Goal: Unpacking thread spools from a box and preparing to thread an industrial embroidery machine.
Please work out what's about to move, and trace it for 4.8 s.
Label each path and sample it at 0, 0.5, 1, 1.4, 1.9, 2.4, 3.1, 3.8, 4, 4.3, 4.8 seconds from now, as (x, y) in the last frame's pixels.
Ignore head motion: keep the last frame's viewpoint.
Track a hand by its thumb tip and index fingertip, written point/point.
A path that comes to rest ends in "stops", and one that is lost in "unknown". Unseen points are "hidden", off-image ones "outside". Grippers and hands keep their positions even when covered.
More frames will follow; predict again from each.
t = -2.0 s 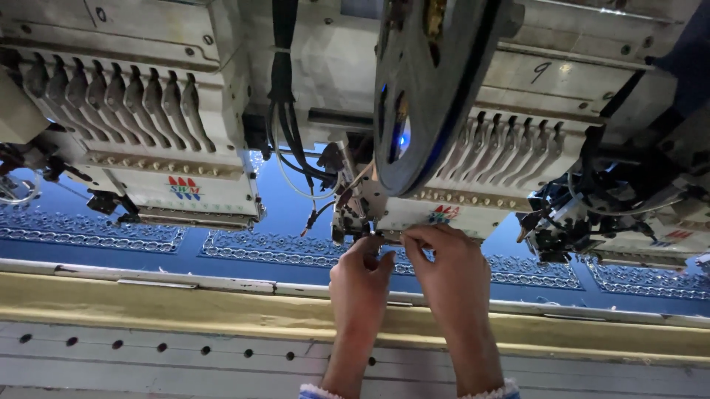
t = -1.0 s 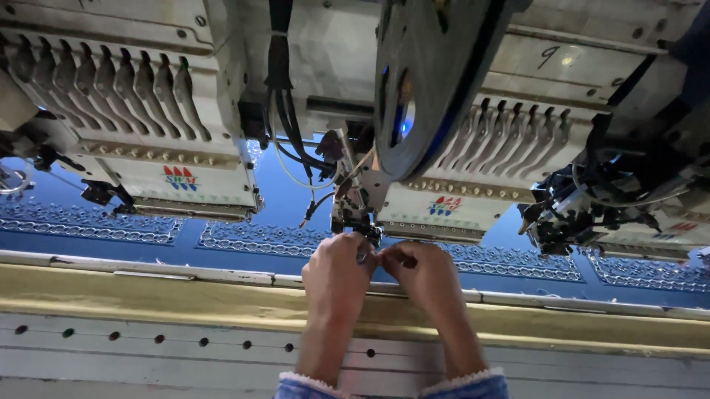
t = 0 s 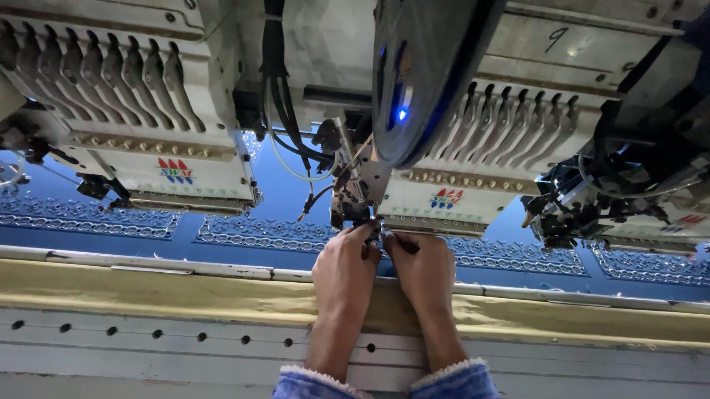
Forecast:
thin embroidery thread: (383, 232) (382, 231) (382, 231) (383, 231) (383, 229) (382, 230) (381, 231) (381, 231) (380, 232) (390, 251) (375, 256)
left hand: (374, 248)/(369, 223) (372, 248)/(369, 224) (374, 248)/(368, 222) (376, 249)/(371, 222) (378, 249)/(373, 226) (376, 248)/(371, 223) (376, 248)/(370, 222) (373, 246)/(371, 225) (369, 240)/(367, 226) (393, 238)/(387, 245) (374, 272)/(374, 268)
right hand: (387, 238)/(394, 234) (389, 238)/(394, 232) (387, 238)/(394, 234) (388, 236)/(395, 231) (389, 234)/(396, 231) (386, 237)/(395, 233) (388, 234)/(398, 232) (388, 233)/(398, 232) (387, 238)/(395, 234) (385, 298)/(384, 293) (365, 298)/(362, 277)

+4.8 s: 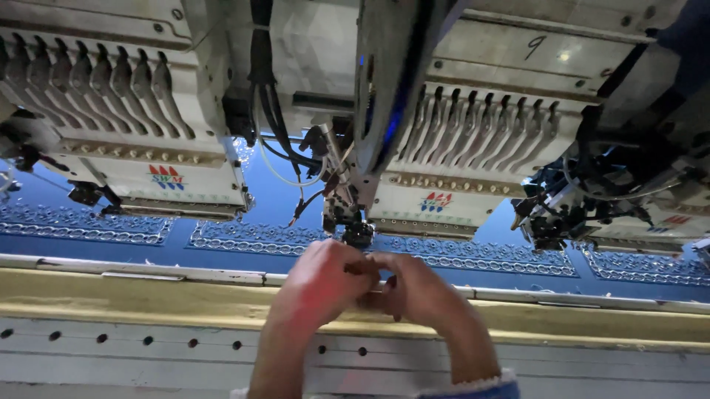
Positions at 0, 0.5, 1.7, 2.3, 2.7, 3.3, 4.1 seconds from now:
thin embroidery thread: (369, 259) (366, 254) (372, 251) (375, 253) (377, 239) stops
left hand: (369, 275)/(369, 271) (357, 247)/(357, 250) (361, 249)/(364, 243) (343, 231)/(336, 237) (358, 236)/(360, 232) (361, 246)/(362, 228) (368, 254)/(367, 227)
right hand: (360, 301)/(357, 280) (381, 255)/(372, 259) (383, 253)/(379, 256) (381, 255)/(379, 254) (382, 242)/(388, 238) stops

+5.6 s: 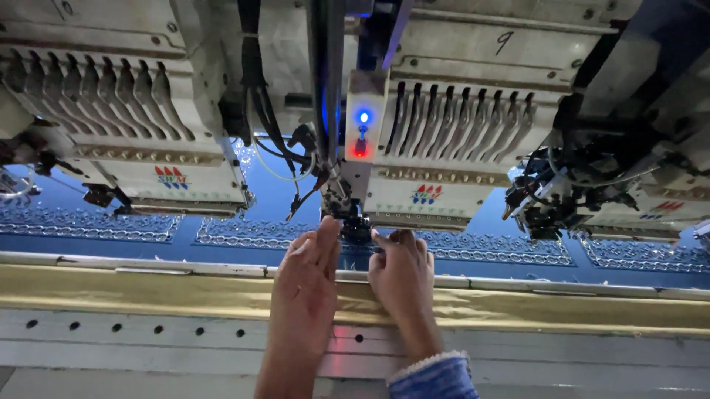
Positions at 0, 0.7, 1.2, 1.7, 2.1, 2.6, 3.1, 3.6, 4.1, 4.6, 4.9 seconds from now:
left hand: (303, 252)/(315, 246) (359, 298)/(358, 295) (357, 301)/(366, 308) (378, 329)/(387, 328) (379, 334)/(385, 333) (377, 323)/(375, 325) outside unknown
right hand: (381, 254)/(377, 234) (388, 248)/(381, 232) (382, 246)/(388, 234) (403, 224)/(389, 222) (393, 228)/(385, 233) (404, 305)/(415, 295) unknown

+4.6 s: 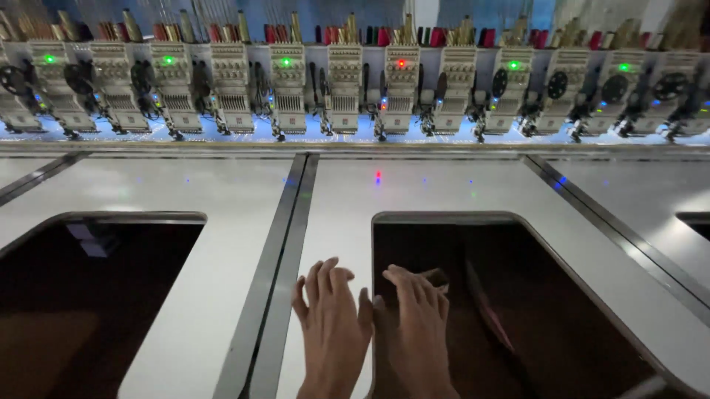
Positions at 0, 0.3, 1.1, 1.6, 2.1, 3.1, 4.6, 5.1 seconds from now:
left hand: (363, 290)/(347, 273) (290, 385)/(277, 354) outside outside outside outside outside outside
right hand: (380, 298)/(391, 270) (315, 389)/(333, 346) outside outside outside outside outside outside

